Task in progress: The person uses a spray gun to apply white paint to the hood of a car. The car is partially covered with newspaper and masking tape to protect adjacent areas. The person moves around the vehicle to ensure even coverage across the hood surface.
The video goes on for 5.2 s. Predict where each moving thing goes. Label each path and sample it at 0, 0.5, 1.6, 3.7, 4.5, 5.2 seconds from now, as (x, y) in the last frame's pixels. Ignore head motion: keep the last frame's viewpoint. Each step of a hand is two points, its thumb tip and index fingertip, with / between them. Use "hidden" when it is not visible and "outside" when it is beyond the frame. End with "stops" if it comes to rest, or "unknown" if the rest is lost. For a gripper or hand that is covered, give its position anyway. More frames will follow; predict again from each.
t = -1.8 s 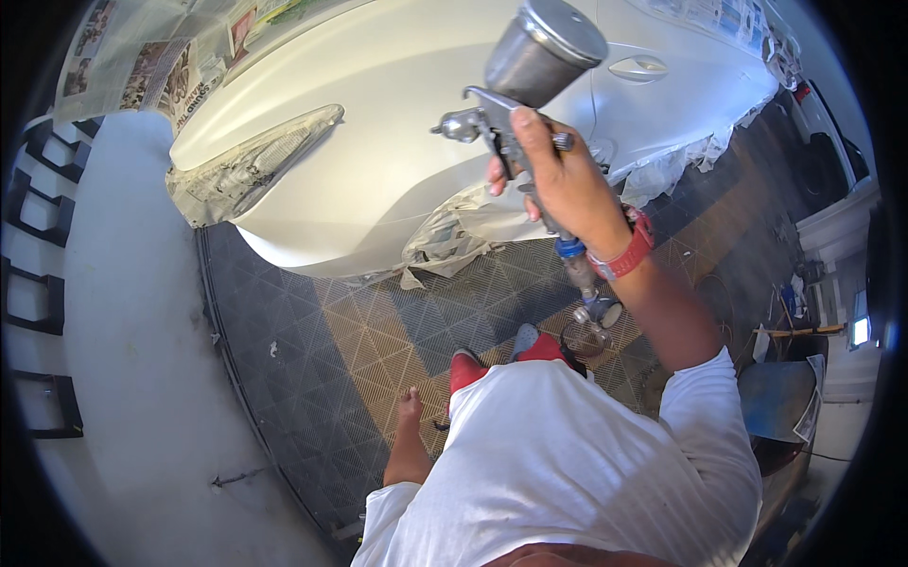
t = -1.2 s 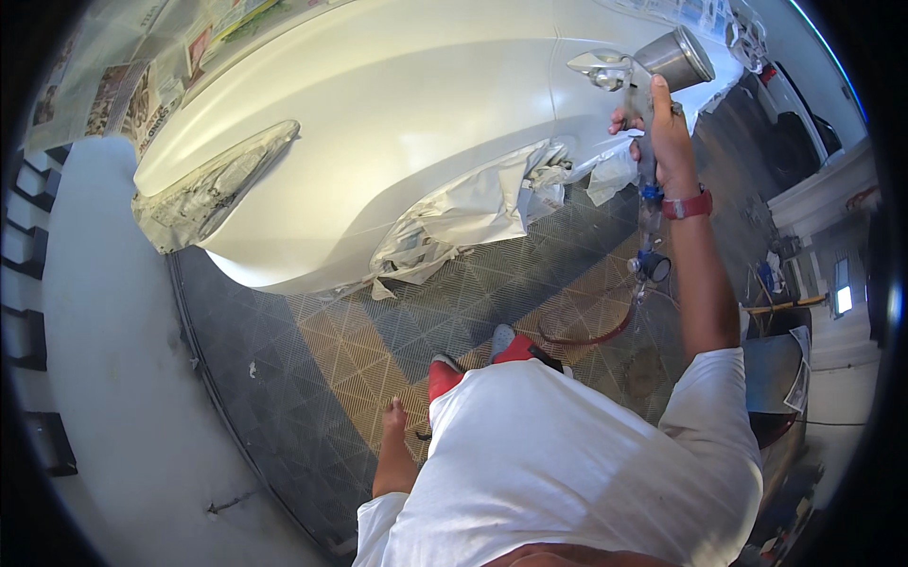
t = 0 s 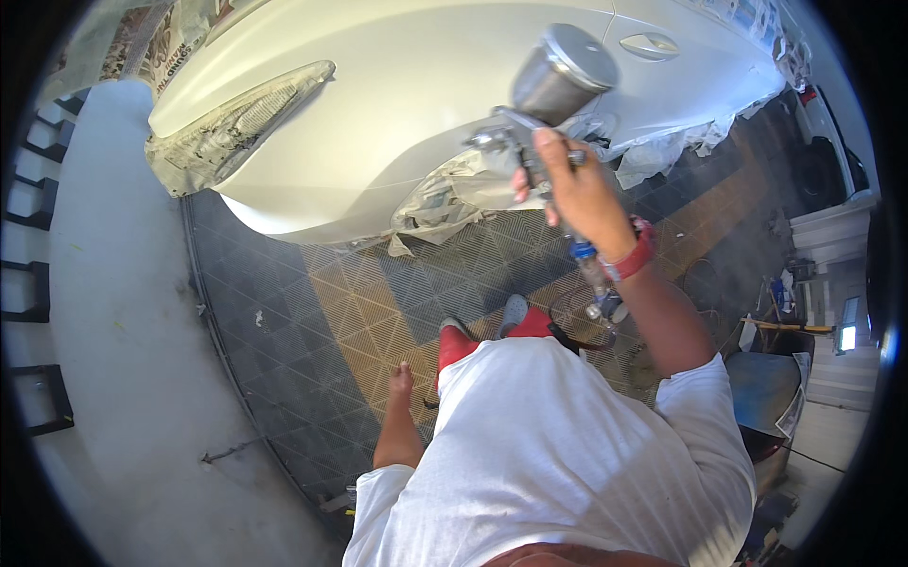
metal spray gun with cup: (532, 128) (706, 135) (659, 177) (669, 172) (558, 205) (663, 173)
red air hose: (593, 346) (615, 348) (611, 354) (621, 331) (660, 251) (637, 307)
left hand: (404, 360)/(403, 367) (399, 349)/(401, 358) (464, 315)/(456, 309) (410, 383)/(409, 387) (431, 366)/(422, 369) (435, 349)/(426, 351)
right hand: (540, 131)/(512, 142) (714, 133)/(684, 147) (658, 186)/(636, 187) (665, 178)/(649, 185) (550, 227)/(549, 211) (656, 180)/(642, 184)

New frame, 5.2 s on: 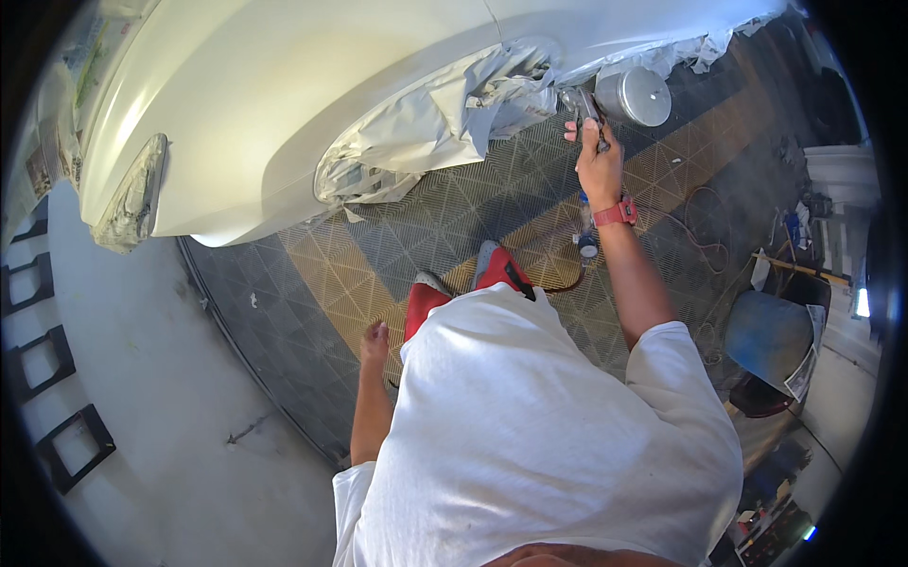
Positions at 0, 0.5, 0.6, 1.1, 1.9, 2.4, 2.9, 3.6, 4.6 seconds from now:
metal spray gun with cup: (599, 108) (527, 134) (557, 121) (520, 203) (406, 407) (375, 459) (356, 464) (253, 437) (241, 438)
red air hose: (567, 288) (566, 292) (566, 293) (513, 369) (446, 449) (428, 499) (424, 507) (315, 498) (271, 481)
left hand: (384, 324)/(380, 323) (403, 327)/(395, 327) (404, 329)/(395, 329) (392, 348)/(392, 349) (313, 377)/(312, 374) (332, 381)/(332, 375) (311, 393)/(311, 386) (261, 401)/(262, 397) (269, 398)/(273, 394)
right hand: (586, 120)/(573, 124) (538, 157)/(513, 161) (564, 141)/(538, 148) (518, 226)/(506, 210) (391, 420)/(399, 396) (361, 470)/(369, 450) (342, 473)/(347, 455) (248, 448)/(250, 432) (241, 447)/(237, 430)

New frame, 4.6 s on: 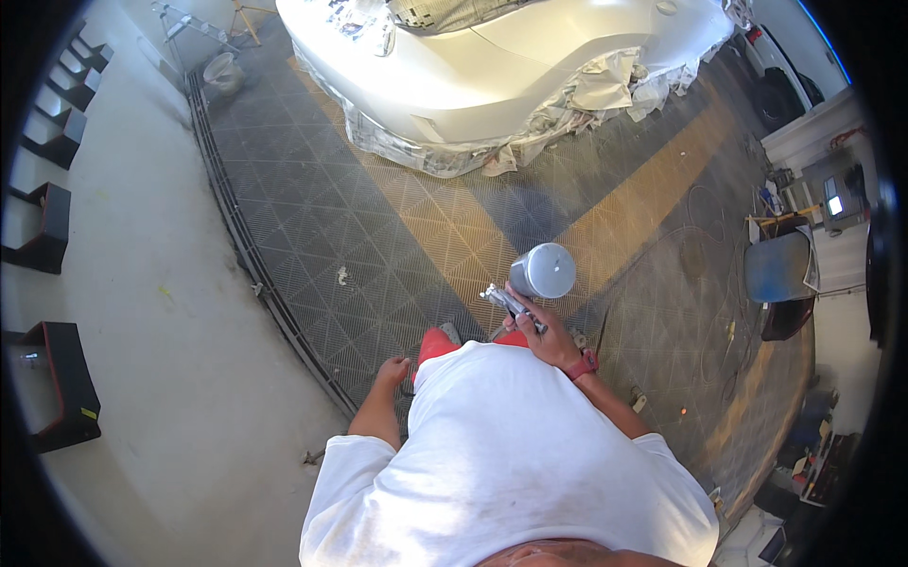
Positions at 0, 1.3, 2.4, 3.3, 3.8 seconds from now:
metal spray gun with cup: (522, 293) (516, 305) (556, 202) (518, 173) (459, 180)
red air hose: (603, 326) (600, 317) (630, 197) (550, 231) (504, 222)
left hand: (409, 357)/(404, 359) (454, 363)/(447, 362) (532, 259)/(533, 256) (450, 384)/(435, 373) (450, 386)/(437, 378)
right hand: (516, 317)/(509, 287) (508, 320)/(508, 307) (553, 206)/(547, 197) (521, 170)/(507, 172) (449, 182)/(450, 174)

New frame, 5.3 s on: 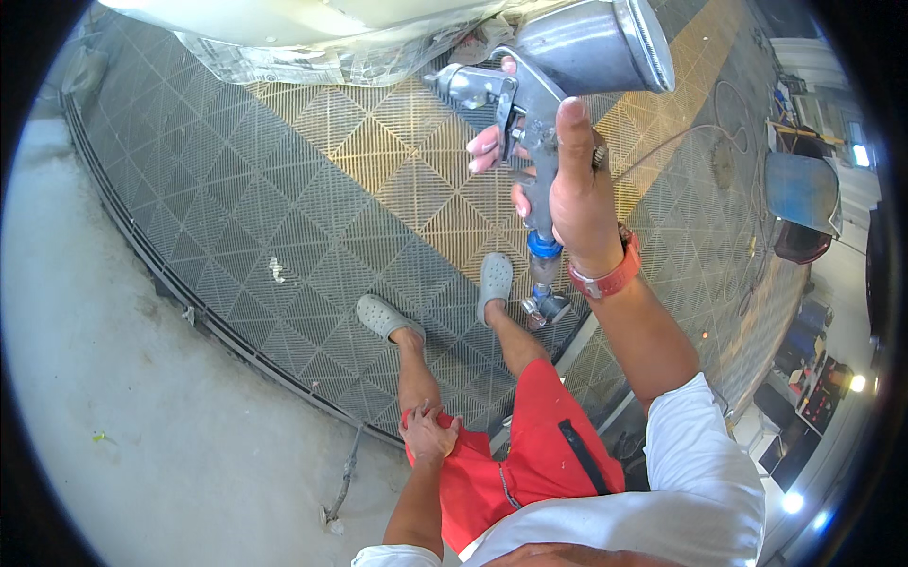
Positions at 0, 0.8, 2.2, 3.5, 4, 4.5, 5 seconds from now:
metal spray gun with cup: (539, 96) (709, 44) (731, 24) hidden hidden hidden hidden
red air hose: (645, 156) (545, 241) (507, 464) outside hidden outside (562, 441)
left hand: (459, 419)/(439, 407) (455, 415)/(433, 403) (296, 422)/(298, 409) (208, 362)/(212, 355) (190, 351)/(196, 344) (192, 352)/(199, 346) (199, 342)/(205, 335)
right hand: (589, 91)/(505, 89) (730, 38)/(674, 30) (758, 34)/(658, 28) unknown

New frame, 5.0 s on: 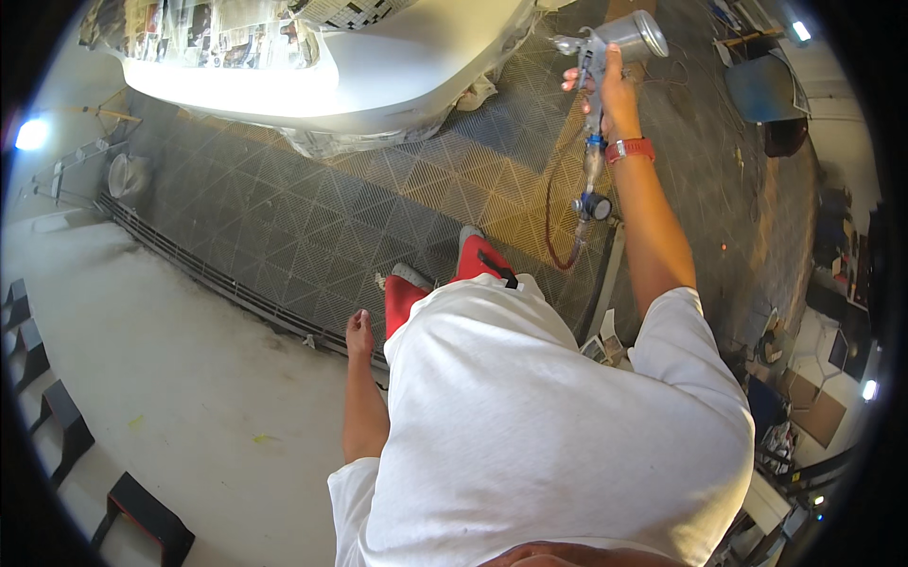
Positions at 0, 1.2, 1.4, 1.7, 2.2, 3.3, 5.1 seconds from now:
metal spray gun with cup: (600, 54) (457, 343) (432, 329) (379, 217) (412, 193) (305, 191) (343, 165)
red air hose: (549, 227) (476, 183) (464, 177) (440, 176) (440, 159) (267, 246) (280, 259)
left hand: (365, 311)/(362, 312) (289, 356)/(292, 356) (263, 360)/(266, 363) (243, 331)/(247, 329) (236, 323)/(238, 321) (213, 305)/(218, 307) (212, 292)/(217, 292)
right hand: (613, 46)/(580, 59) (457, 339)/(444, 343) (429, 332)/(421, 331) (374, 222)/(370, 222) (405, 184)/(406, 184) (298, 193)/(302, 191) (332, 164)/(339, 171)

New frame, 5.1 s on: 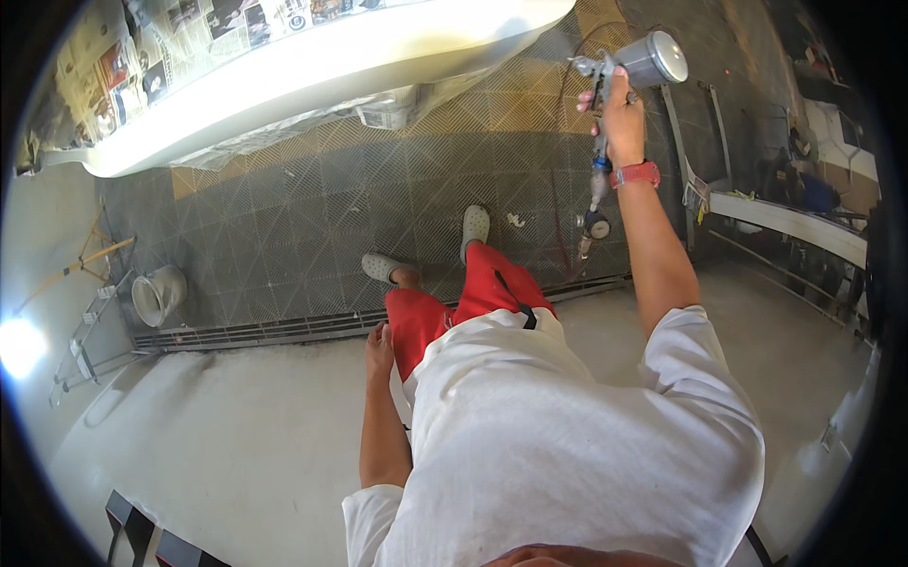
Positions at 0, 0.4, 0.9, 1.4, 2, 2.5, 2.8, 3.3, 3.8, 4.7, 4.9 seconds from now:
metal spray gun with cup: (614, 71) (551, 52) (415, 47) (489, 68) (566, 50) (602, 9) outside outside (544, 24) (478, 85) (412, 108)
red air hose: (555, 198) (534, 274) (498, 88) hidden hidden hidden hidden hidden (596, 59) (414, 318) (376, 261)
left hand: (386, 326)/(383, 324) (379, 313)/(375, 311) (328, 351)/(328, 351) (309, 312)/(308, 313) (296, 264)/(292, 263) (271, 241)/(269, 242) (279, 243)/(275, 241) (276, 243)/(272, 243) (277, 261)/(273, 262) (413, 309)/(435, 298) (389, 325)/(398, 311)
right hand: (616, 70)/(590, 81) (550, 50)/(524, 68) (415, 41)/(401, 74) (475, 77)/(460, 79) (545, 54)/(543, 55) (572, 7)/(566, 12) outside outside (523, 22)/(523, 42) (487, 75)/(455, 89) (425, 95)/(392, 104)

